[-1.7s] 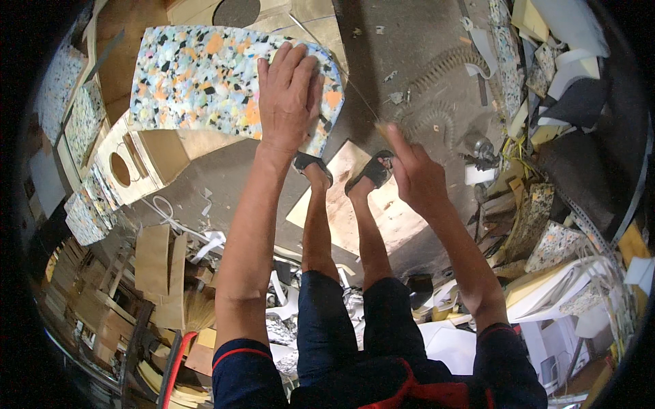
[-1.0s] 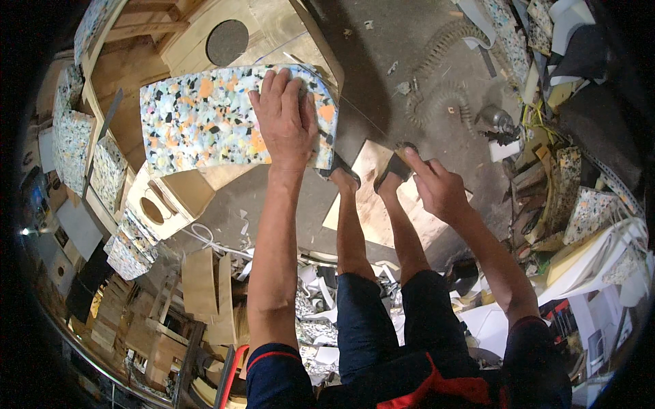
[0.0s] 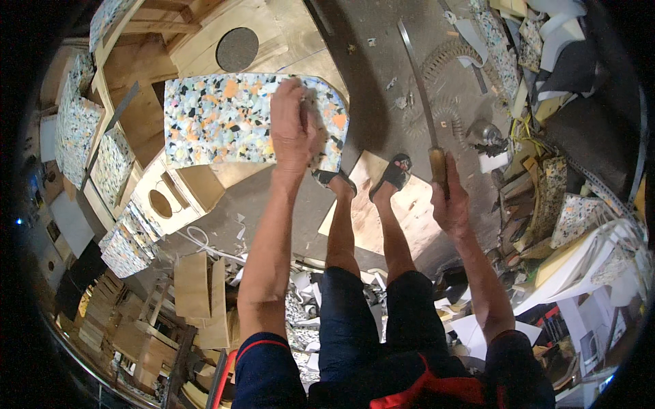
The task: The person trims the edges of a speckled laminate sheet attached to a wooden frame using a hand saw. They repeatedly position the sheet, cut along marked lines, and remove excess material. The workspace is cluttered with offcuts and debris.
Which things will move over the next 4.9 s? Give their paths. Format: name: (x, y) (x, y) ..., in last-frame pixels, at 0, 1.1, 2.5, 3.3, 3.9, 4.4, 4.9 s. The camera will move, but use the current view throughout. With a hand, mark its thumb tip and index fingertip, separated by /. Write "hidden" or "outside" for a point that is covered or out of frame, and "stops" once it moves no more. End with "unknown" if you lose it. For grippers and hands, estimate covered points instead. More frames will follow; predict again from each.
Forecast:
long knife with wooden handle: (425, 107) (314, 80) hidden outside (547, 111) (472, 145) (468, 89)
short speckled foam piece: (254, 121) (128, 200) (109, 196) stops
long speckled foam piece: (111, 15) (111, 15) outside (192, 0) (302, 84) (216, 95) (227, 105)
left hand: (306, 105)/(303, 85) (67, 221)/(61, 224) (176, 141)/(166, 144) (125, 70)/(172, 62) outside/(221, 11) (156, 121)/(159, 93) (148, 140)/(151, 124)
right hand: (438, 183)/(451, 154) (333, 145)/(341, 112) unknown

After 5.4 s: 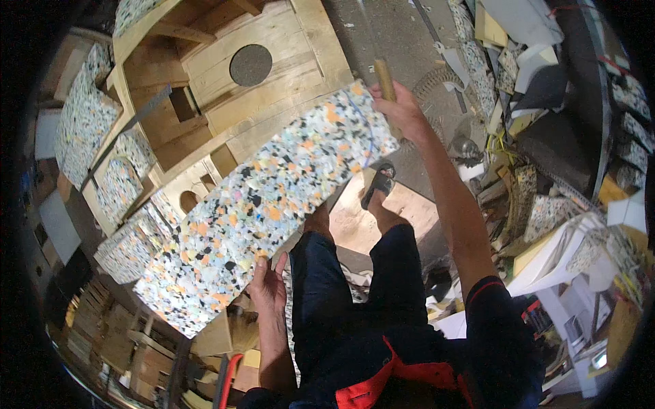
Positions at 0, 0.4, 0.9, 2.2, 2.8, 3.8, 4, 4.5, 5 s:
long knife with wooden handle: (376, 51) (365, 69) (360, 80) (394, 148) (395, 147) (391, 145) (396, 149) stops
long speckled foam piece: (268, 199) (292, 194) (306, 177) (331, 181) (331, 179) (332, 174) (331, 174) (327, 175) (333, 175)
left hand: (260, 258)/(252, 246) (283, 249)/(282, 244) (341, 170)/(329, 156) (353, 134)/(342, 118) (352, 133)/(337, 117) stops
right hand: (373, 103)/(372, 89) (372, 115)/(375, 100) (365, 120)/(372, 106) (424, 176)/(415, 160) (423, 173)/(413, 157) (420, 172)/(410, 153) (424, 177)/(415, 157) (425, 178)/(416, 159) (428, 180)/(419, 162)

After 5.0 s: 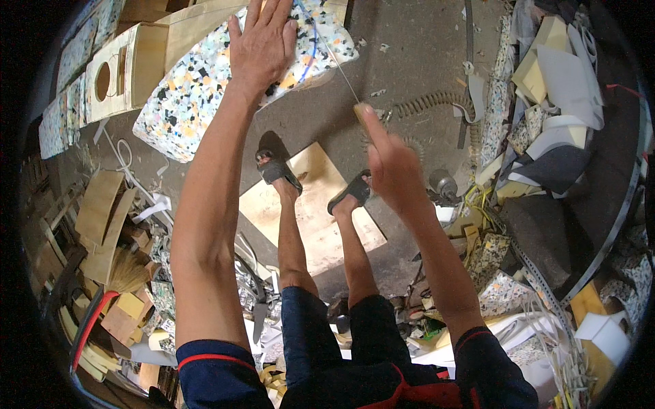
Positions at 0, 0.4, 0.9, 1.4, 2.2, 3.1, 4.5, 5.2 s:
long knife with wooden handle: (346, 80) (333, 63) (348, 87) (329, 47) (312, 74) (300, 86) (282, 63) (280, 46)
long speckled foam piece: (233, 76) (234, 75) (235, 75) (230, 63) (221, 67) (229, 73) (225, 67) (223, 61)
right hand: (371, 150)/(368, 109) (360, 126)/(357, 86) (374, 159)/(375, 124) (361, 124)/(356, 87) (337, 175)/(340, 135) (329, 164)/(321, 127) (306, 133)/(300, 89) (302, 113)/(299, 74)

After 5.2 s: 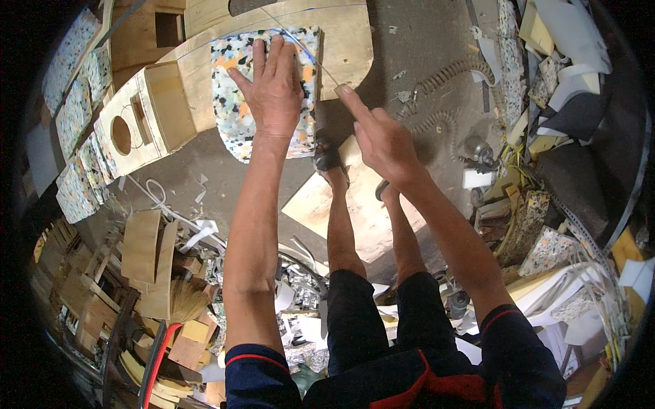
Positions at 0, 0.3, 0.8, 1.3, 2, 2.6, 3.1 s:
long knife with wooden handle: (322, 69) (350, 101) (377, 125) (342, 114) (329, 81) (321, 61) (327, 75)
long speckled foam piece: (264, 94) (265, 93) (262, 90) (263, 83) stops
left hand: (289, 65)/(291, 42) (290, 61)/(290, 44) (298, 67)/(297, 52) (304, 66)/(304, 52) (299, 70)/(304, 47) (298, 68)/(305, 45) (304, 60)/(304, 47)
right hand: (362, 131)/(351, 94) (390, 164)/(383, 135) (392, 189)/(395, 160) (372, 193)/(372, 162) (361, 161)/(358, 121) (361, 145)/(355, 108) (362, 154)/(361, 114)

